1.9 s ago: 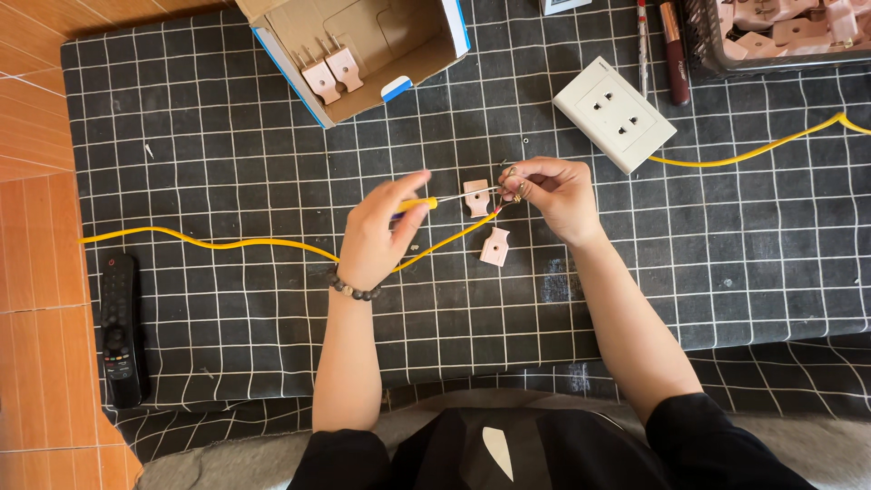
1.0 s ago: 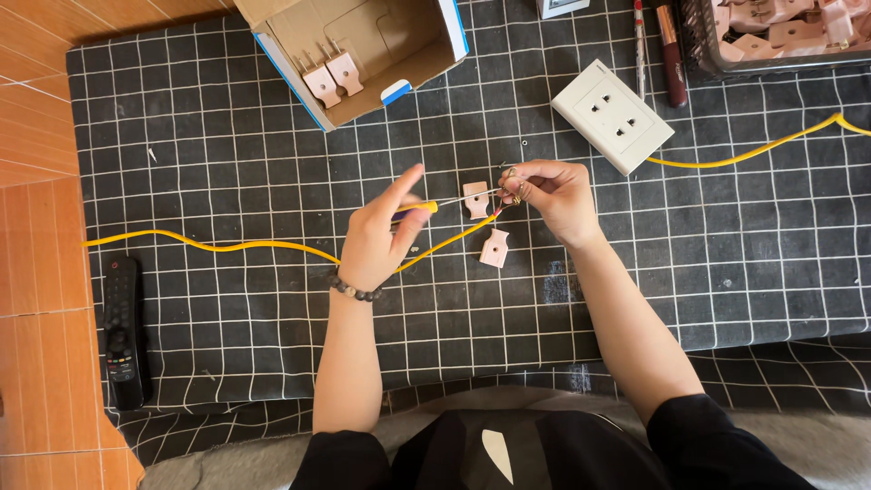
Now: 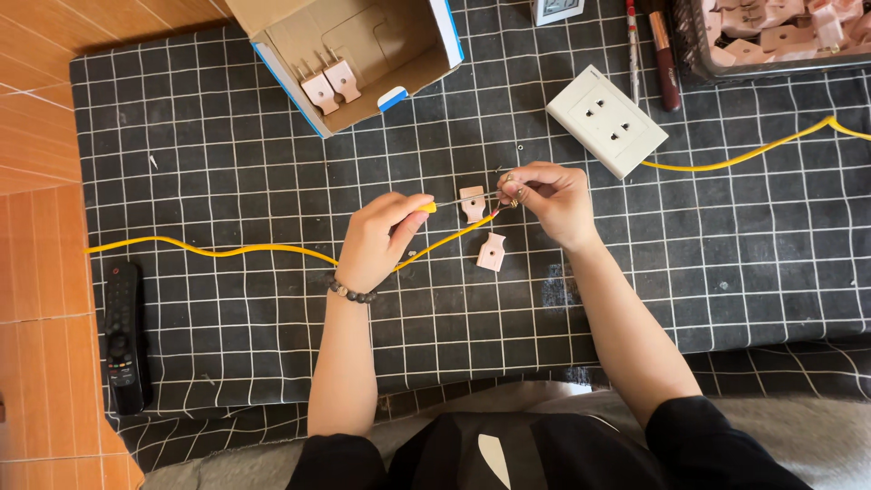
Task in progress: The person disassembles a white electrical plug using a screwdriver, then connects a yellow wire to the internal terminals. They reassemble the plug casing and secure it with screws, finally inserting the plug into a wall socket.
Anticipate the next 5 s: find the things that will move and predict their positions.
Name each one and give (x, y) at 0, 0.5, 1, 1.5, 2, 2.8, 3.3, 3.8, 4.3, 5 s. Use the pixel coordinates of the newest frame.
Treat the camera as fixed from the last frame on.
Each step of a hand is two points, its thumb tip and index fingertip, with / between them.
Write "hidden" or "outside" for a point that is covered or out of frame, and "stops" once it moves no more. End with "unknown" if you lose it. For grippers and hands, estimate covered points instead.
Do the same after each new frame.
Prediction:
yellow and blue screwdriver: (429, 207) (424, 195) (434, 178) (412, 191) stops
pink plug casing half: (472, 203) (472, 203) (472, 203) (470, 202) (521, 165) (454, 196) stops
pink plug casing half: (491, 252) (491, 252) (491, 252) (491, 252) (491, 252) (490, 252) (488, 235) (518, 168) (513, 166) (485, 189)
left hand: (422, 212)/(431, 198) (416, 203)/(425, 186) (440, 202)/(440, 193) (433, 200)/(436, 186) (434, 201)/(434, 186) (435, 202)/(435, 187) (435, 202)/(436, 188) (473, 222)/(480, 201) (482, 225)/(497, 204) (465, 215)/(478, 201)
right hand: (503, 185)/(504, 182) (511, 172)/(512, 170) (521, 160)/(518, 157) (466, 231)/(462, 186) (556, 158)/(518, 130) (493, 268)/(468, 250) (477, 253)/(470, 224) (535, 158)/(504, 144) (532, 161)/(502, 140) (481, 194)/(468, 179)

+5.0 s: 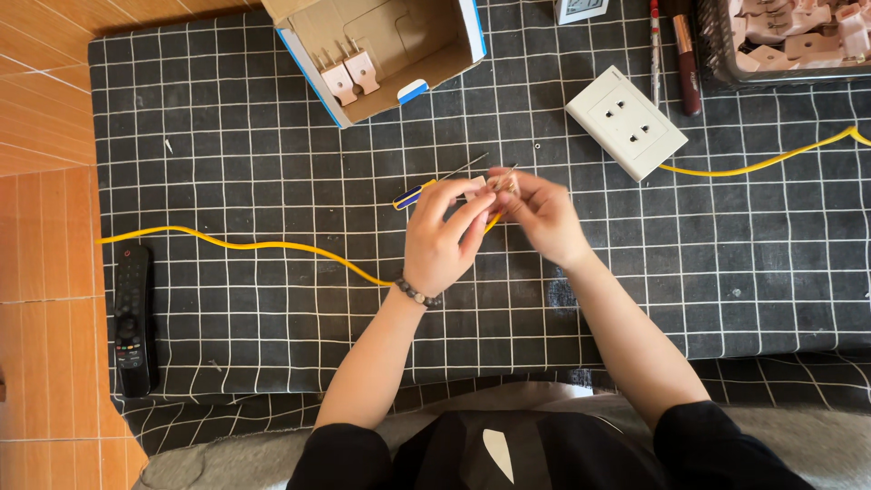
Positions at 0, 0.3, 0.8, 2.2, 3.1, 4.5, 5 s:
yellow wire with metal prongs: (318, 252) (302, 265) (301, 266) (313, 241) (317, 246) (306, 261) (312, 260)
pink plug casing half: (504, 186) (488, 213) (478, 215) (517, 182) (518, 186) (486, 222) (496, 201)
left hand: (484, 211)/(498, 197) (478, 207)/(496, 196) (462, 210)/(477, 200) (495, 223)/(482, 219) (501, 222)/(492, 223) (466, 210)/(476, 210) (494, 215)/(489, 176)
right hand: (499, 191)/(486, 175) (477, 218)/(469, 208) (471, 230)/(461, 196) (523, 170)/(507, 162) (522, 174)/(507, 169) (480, 214)/(469, 216) (493, 195)/(481, 189)

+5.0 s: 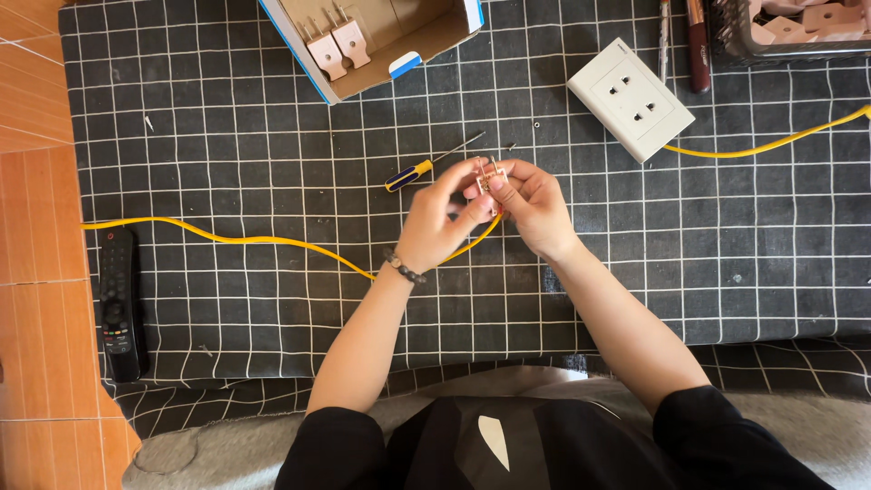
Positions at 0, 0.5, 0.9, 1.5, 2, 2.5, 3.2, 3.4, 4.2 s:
pink plug casing half: (472, 170) (472, 170) (472, 170) (472, 170) (465, 168) (483, 185) (493, 182) stops
pink plug casing half: (491, 182) (490, 183) (488, 194) (468, 220) (467, 220) (494, 188) stops
left hand: (490, 198)/(484, 156) (489, 198)/(488, 157) (476, 189)/(487, 169) (454, 171)/(460, 164) (477, 206)/(473, 183) (477, 207)/(480, 181) (487, 204)/(495, 183) (486, 204)/(495, 182) (484, 206)/(494, 176)
right hand: (488, 176)/(476, 169) (484, 180)/(476, 169) (478, 193)/(468, 179) (464, 223)/(457, 201) (462, 224)/(463, 191) (488, 185)/(502, 151) (495, 194)/(505, 137) (503, 198)/(480, 156) (478, 196)/(465, 172)

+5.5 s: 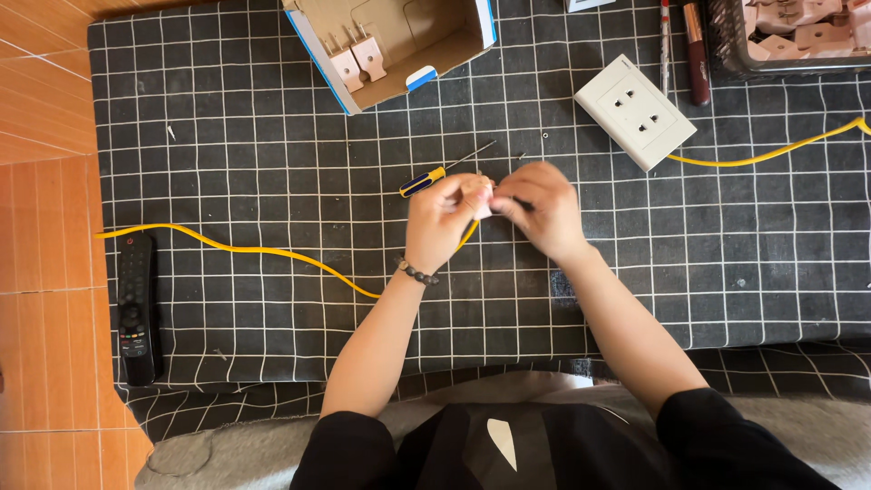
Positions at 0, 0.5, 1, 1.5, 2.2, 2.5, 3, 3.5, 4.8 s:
small dark screw: (521, 155) (517, 162) (495, 197) (483, 198) hidden hidden hidden hidden hidden
right hand: (489, 201)/(495, 189) (523, 164)/(520, 159) (497, 196)/(498, 192) (485, 196)/(484, 196) (477, 203)/(495, 181) (469, 211)/(476, 195) (470, 207)/(466, 213) (472, 206)/(469, 216) (545, 151)/(544, 143)

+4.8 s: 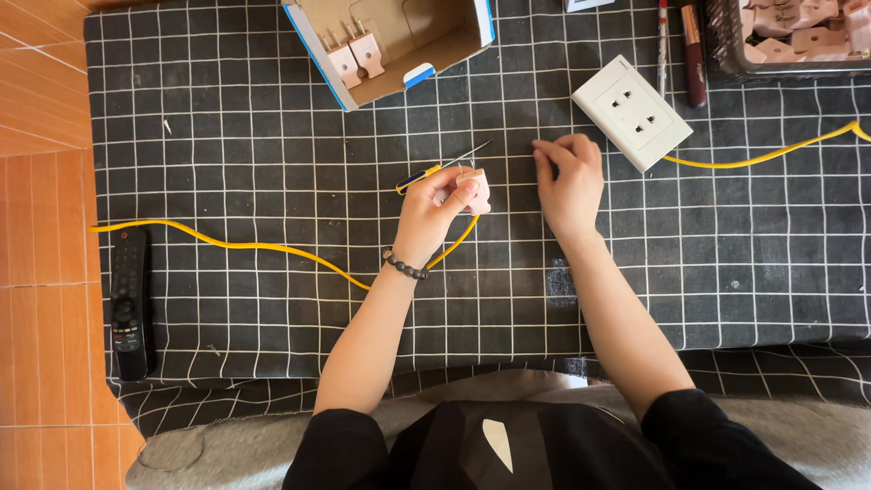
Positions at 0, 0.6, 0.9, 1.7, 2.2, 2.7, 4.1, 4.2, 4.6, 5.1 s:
yellow and blue screwdriver: (433, 170) (433, 170) (433, 170) (433, 170) (433, 170) (443, 167) (454, 189) stops
yellow wire with metal prongs: (302, 252) (303, 253) (303, 254) (305, 254) (306, 256) (321, 233) (319, 221) stops
pink plug casing half: (476, 192) (484, 196) (485, 196) (479, 194) (477, 188) (516, 161) (521, 155) (524, 154) (524, 153) (516, 157)
pink plug casing half: (482, 192) (488, 196) (489, 194) (485, 193) (483, 187) (519, 159) (528, 154) (532, 154) (533, 153) (526, 156)
tiny metal nut: (535, 144) (536, 148) (495, 175) hidden hidden hidden hidden hidden hidden hidden
left hand: (472, 183)/(472, 172) (483, 190)/(483, 176) (482, 189)/(481, 174) (480, 186)/(478, 170) (479, 184)/(475, 167) (454, 180)/(449, 160) (456, 189)/(441, 192) (454, 187)/(434, 199) (452, 184)/(451, 193) (454, 187)/(460, 181)
right hand: (541, 150)/(539, 143) (539, 151)/(542, 151) (490, 180)/(489, 176) (493, 189)/(477, 187) (466, 211)/(468, 186) (504, 173)/(502, 167) (505, 165)/(517, 160) stops

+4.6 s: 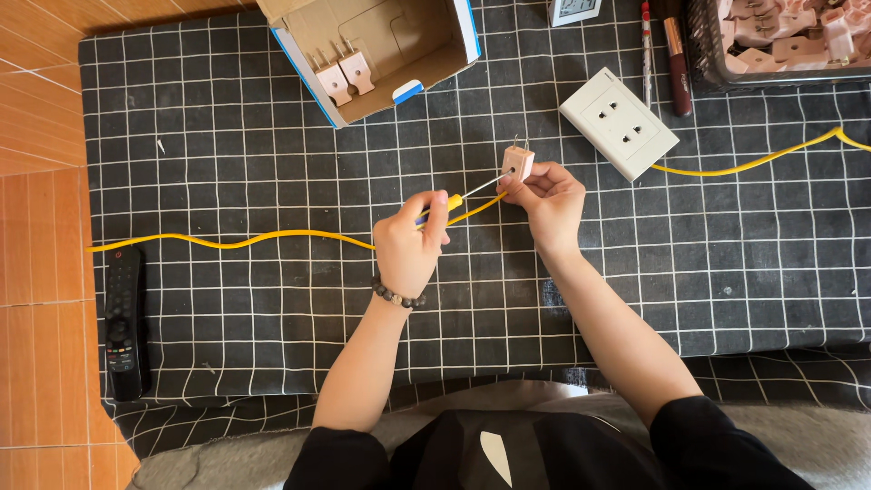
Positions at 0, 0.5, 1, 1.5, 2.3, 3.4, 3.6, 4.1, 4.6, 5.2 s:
left hand: (444, 198)/(443, 206) (446, 200)/(452, 195) (439, 199)/(448, 183) (445, 202)/(453, 175) (440, 202)/(444, 169) (435, 200)/(438, 169) (439, 202)/(440, 167) (429, 200)/(428, 161) (454, 206)/(450, 186) (454, 205)/(451, 203)

